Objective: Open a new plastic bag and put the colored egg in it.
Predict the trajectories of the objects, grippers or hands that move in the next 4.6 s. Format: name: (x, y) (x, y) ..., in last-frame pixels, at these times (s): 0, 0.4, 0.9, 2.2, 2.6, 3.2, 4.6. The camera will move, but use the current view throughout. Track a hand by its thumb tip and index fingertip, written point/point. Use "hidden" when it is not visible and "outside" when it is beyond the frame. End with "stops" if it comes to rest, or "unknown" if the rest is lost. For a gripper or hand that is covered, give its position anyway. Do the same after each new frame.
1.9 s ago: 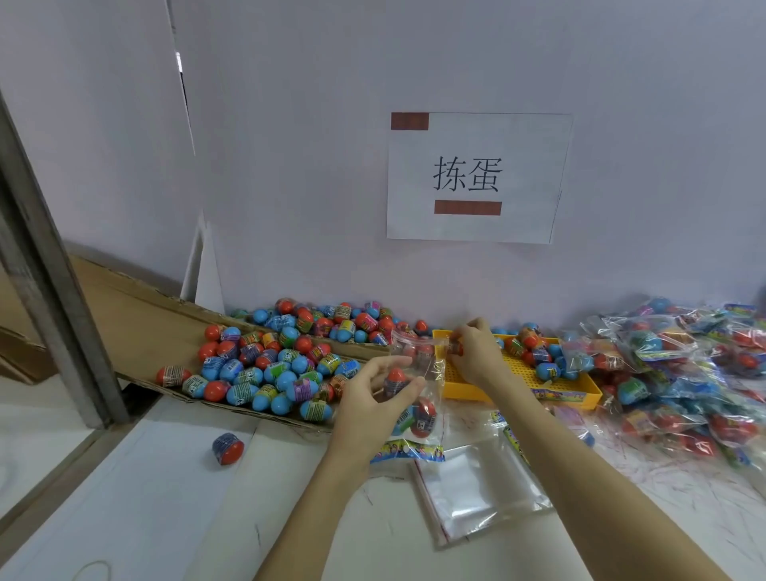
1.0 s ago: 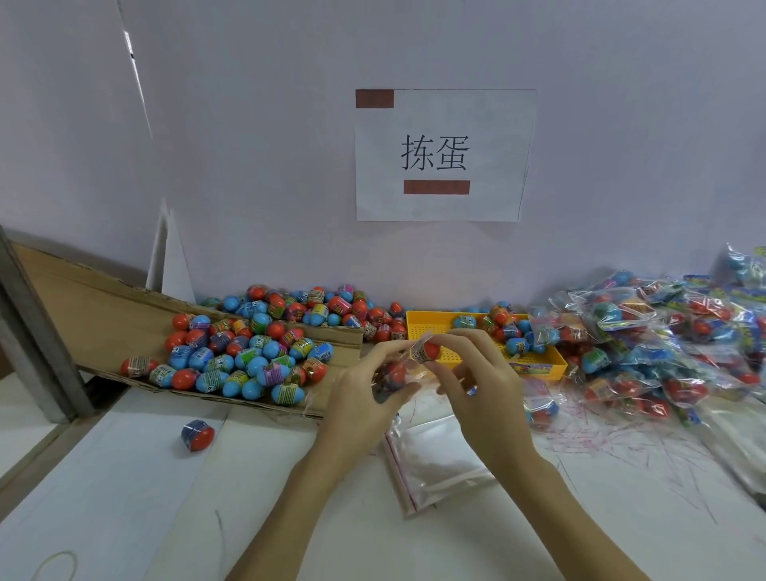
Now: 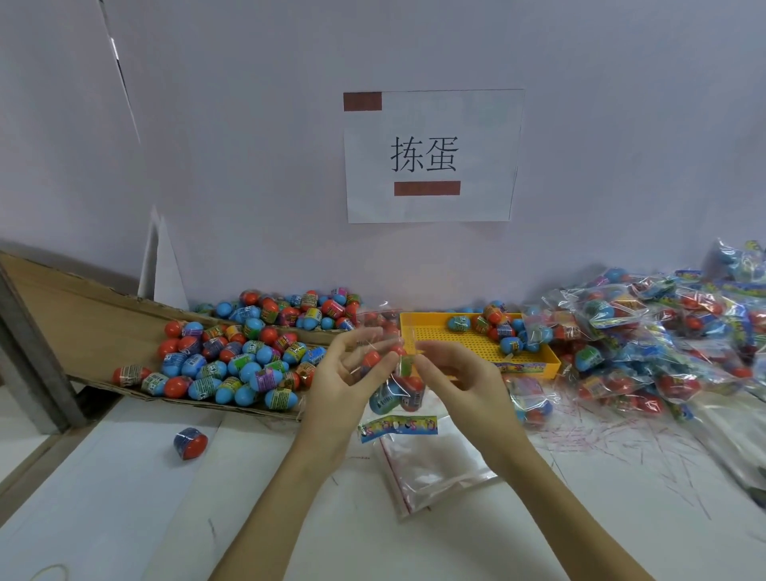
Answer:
clear plastic bag of colored eggs: (395, 381) (396, 391) (404, 412) (430, 434) (430, 440) (428, 440) (391, 395)
red toy egg with green label: (403, 365) (398, 374) (408, 396) hidden hidden hidden (397, 375)
left hand: (394, 353)/(380, 331) (375, 348)/(383, 344) (379, 359)/(389, 360) (406, 369)/(410, 359) (404, 380)/(408, 363) (402, 379)/(409, 361) (356, 346)/(365, 331)
right hand: (418, 358)/(415, 344) (424, 364)/(414, 371) (425, 360)/(423, 372) (415, 371)/(417, 357) (418, 369)/(418, 366) (416, 375)/(418, 367) (467, 366)/(442, 379)

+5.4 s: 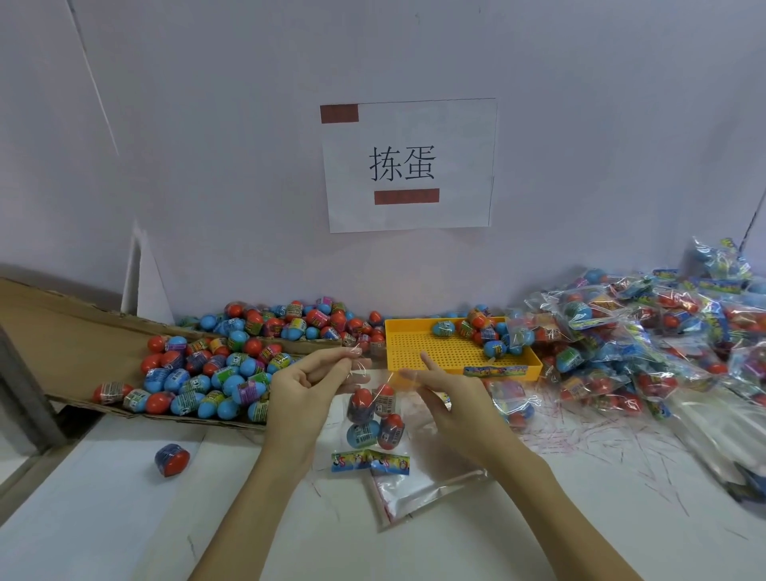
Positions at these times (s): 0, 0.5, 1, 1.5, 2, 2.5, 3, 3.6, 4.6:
clear plastic bag of colored eggs: (372, 418) (381, 421) (388, 417) (400, 432) (400, 435) (401, 429) (398, 447) (388, 414) (388, 404)
red toy egg with green label: (384, 400) (388, 401) (392, 396) (402, 406) (401, 410) (402, 403) (388, 425) (367, 401) (387, 374)
left hand: (345, 362)/(354, 350) (347, 363)/(361, 354) (355, 375)/(352, 361) (357, 392)/(361, 375) (350, 395)/(365, 388) (363, 393)/(366, 380) (391, 386)/(396, 385) (365, 372)/(365, 379) (364, 363)/(371, 367)
right hand: (421, 387)/(399, 375) (406, 376)/(404, 377) (418, 371)/(412, 369) (427, 378)/(420, 366) (431, 386)/(420, 381) (418, 386)/(418, 376) (397, 387)/(393, 359) (413, 374)/(411, 383) (398, 378)/(405, 390)

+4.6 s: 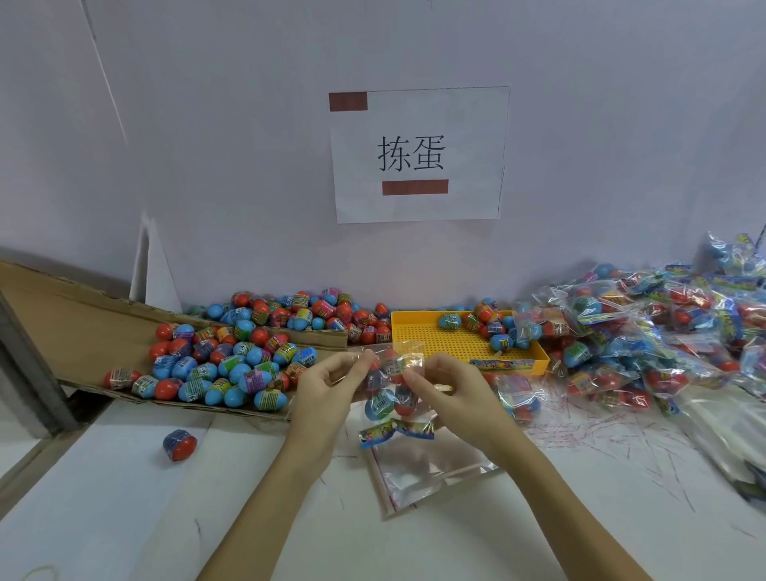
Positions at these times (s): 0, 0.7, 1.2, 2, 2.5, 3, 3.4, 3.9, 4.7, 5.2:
clear plastic bag of colored eggs: (394, 395) (388, 430) (405, 400) (399, 402) (412, 349) (393, 390) (378, 375) (393, 385) (398, 392) (391, 396)
red toy egg with green label: (393, 365) (411, 418) (426, 398) (406, 376) (410, 383) (414, 390) (391, 368) (406, 363) (377, 382) (367, 400)
left hand: (370, 354)/(377, 358) (385, 362)/(387, 362) (377, 371)/(386, 368) (371, 349)/(380, 354) (402, 386)/(409, 370) (372, 350)/(375, 371) (343, 341)/(351, 359) (354, 349)/(368, 340) (347, 355)/(370, 353) (353, 353)/(360, 354)
right hand: (404, 370)/(410, 381) (403, 372)/(399, 377) (425, 354)/(422, 369) (419, 362)/(415, 376) (442, 338)/(431, 348) (421, 354)/(409, 364) (405, 363)/(392, 367) (422, 345)/(409, 363) (401, 365)/(396, 374) (420, 349)/(389, 373)

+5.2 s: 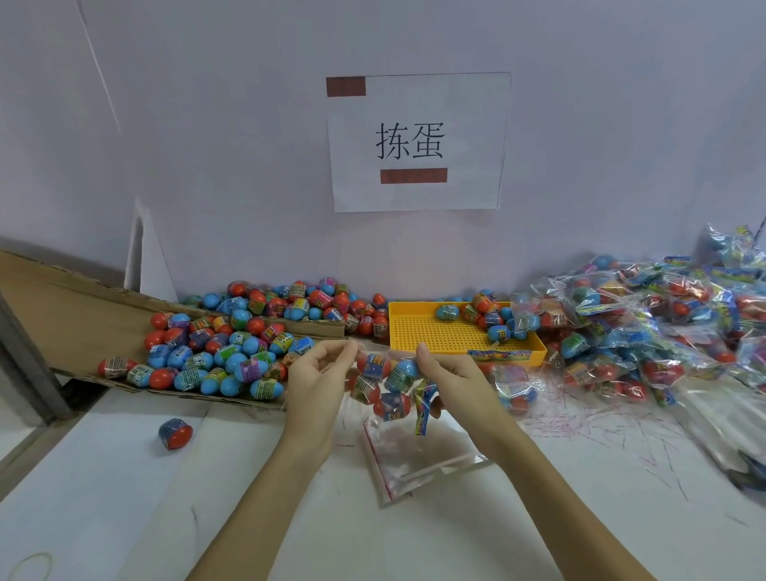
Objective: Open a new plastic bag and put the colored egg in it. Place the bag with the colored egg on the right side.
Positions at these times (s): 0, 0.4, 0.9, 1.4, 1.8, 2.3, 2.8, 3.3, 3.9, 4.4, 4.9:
clear plastic bag of colored eggs: (388, 386) (387, 390) (598, 237) (606, 272) stops
clear plastic bag with printed header: hidden hidden (433, 440) (436, 429) (421, 393) (405, 387) (390, 394) (393, 407) (371, 408) (401, 371) (403, 361)
left hand: (350, 343)/(357, 343) (351, 337)/(356, 347) (328, 332)/(340, 341) (431, 439)/(443, 430) (396, 355)/(402, 359) (387, 358)/(385, 348) (402, 358)/(397, 350) (394, 369)/(399, 361) (399, 376)/(389, 366) (385, 363)/(370, 335) (387, 363)/(375, 328)
right hand: (417, 339)/(386, 362) (394, 370)/(385, 379) (545, 287)/(530, 285) (458, 345)/(443, 355) (428, 375)/(419, 378) (429, 358)/(410, 360) (410, 350)/(415, 318) (443, 334)/(432, 341) (396, 374)/(393, 369) (441, 337)/(420, 342) (421, 356)/(402, 359)

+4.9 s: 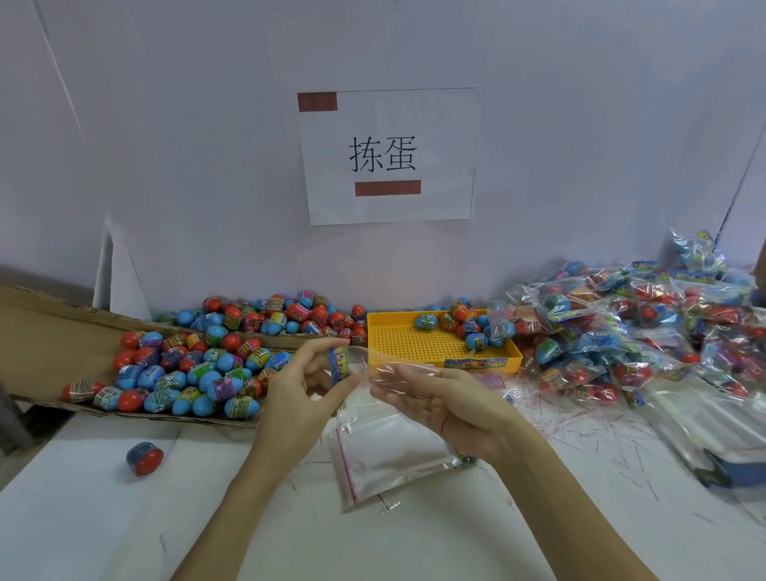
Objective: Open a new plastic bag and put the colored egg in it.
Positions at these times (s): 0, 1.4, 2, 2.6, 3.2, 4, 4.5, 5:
clear plastic bag with printed header: (377, 374) (368, 380) (328, 392) (336, 407) (346, 409) (351, 427) (335, 389) (337, 375)
blue toy egg: (476, 341) (476, 341) (443, 345) (402, 350) (361, 375) (332, 381) (315, 385) (314, 381)
red toy egg with yellow label: (461, 313) (461, 313) (461, 313) (461, 313) (461, 313) (461, 313) (452, 314) (443, 315)
left hand: (361, 376)/(349, 342) (363, 399)/(358, 363) (353, 379)/(335, 343) (365, 390)/(346, 363) (378, 400)/(371, 355) (376, 399)/(373, 352) (365, 382)/(344, 359) (347, 362)/(338, 348)
right hand: (395, 369)/(376, 371) (412, 342)/(397, 357) (474, 342)/(467, 330) (412, 345)/(397, 328) (365, 381)/(369, 360) (352, 395)/(348, 397) (419, 307)/(411, 309) (441, 310)/(436, 291)

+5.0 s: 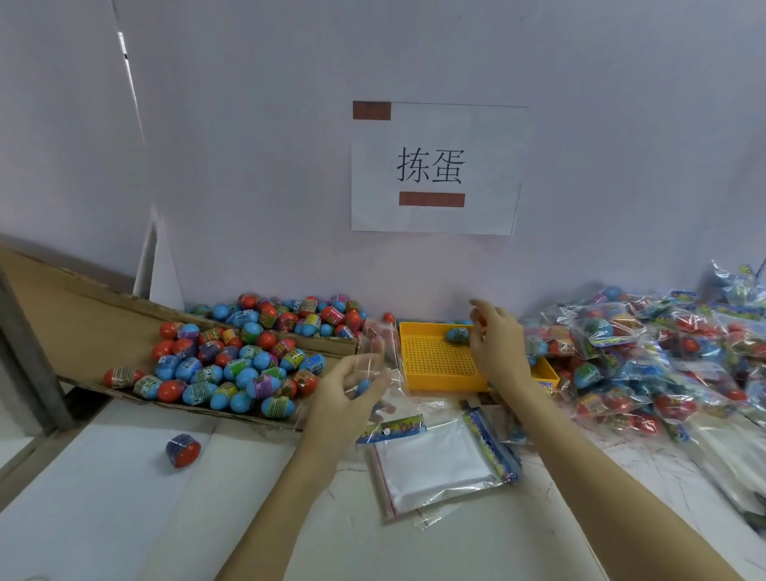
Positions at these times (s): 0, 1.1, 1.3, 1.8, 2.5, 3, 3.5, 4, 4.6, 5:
clear plastic bag with printed header: (381, 383) (399, 410) (399, 392) (395, 388) (399, 397) (398, 407) (400, 396) (377, 383) (384, 383) (396, 396)
blue toy egg: (363, 388) (386, 399) (378, 393) (377, 396) (382, 405) (382, 408) (385, 399) (368, 390) (373, 394) (385, 399)
red toy egg with yellow label: (481, 331) (433, 370) (444, 363) (433, 356) (415, 386) (410, 393) (406, 399) (391, 393) (395, 395) (405, 397)
blue toy egg with green label: (457, 335) (457, 335) (457, 335) (457, 335) (457, 335) (457, 335) (457, 335) (455, 335) (459, 330) (432, 349)
left hand: (391, 371)/(382, 356) (420, 406)/(412, 363) (414, 399)/(407, 353) (417, 394)/(402, 353) (426, 407)/(416, 362) (405, 413)/(415, 364) (422, 405)/(408, 381) (409, 388)/(388, 373) (420, 399)/(397, 376) (428, 406)/(403, 374)
right hand: (479, 325)/(474, 305) (434, 372)/(435, 353) (445, 364)/(450, 351) (437, 365)/(441, 344) (424, 385)/(410, 368) (399, 408)/(394, 410) (451, 357)/(434, 341) (464, 343)/(450, 329) (450, 342)/(457, 318) (427, 361)/(442, 339)

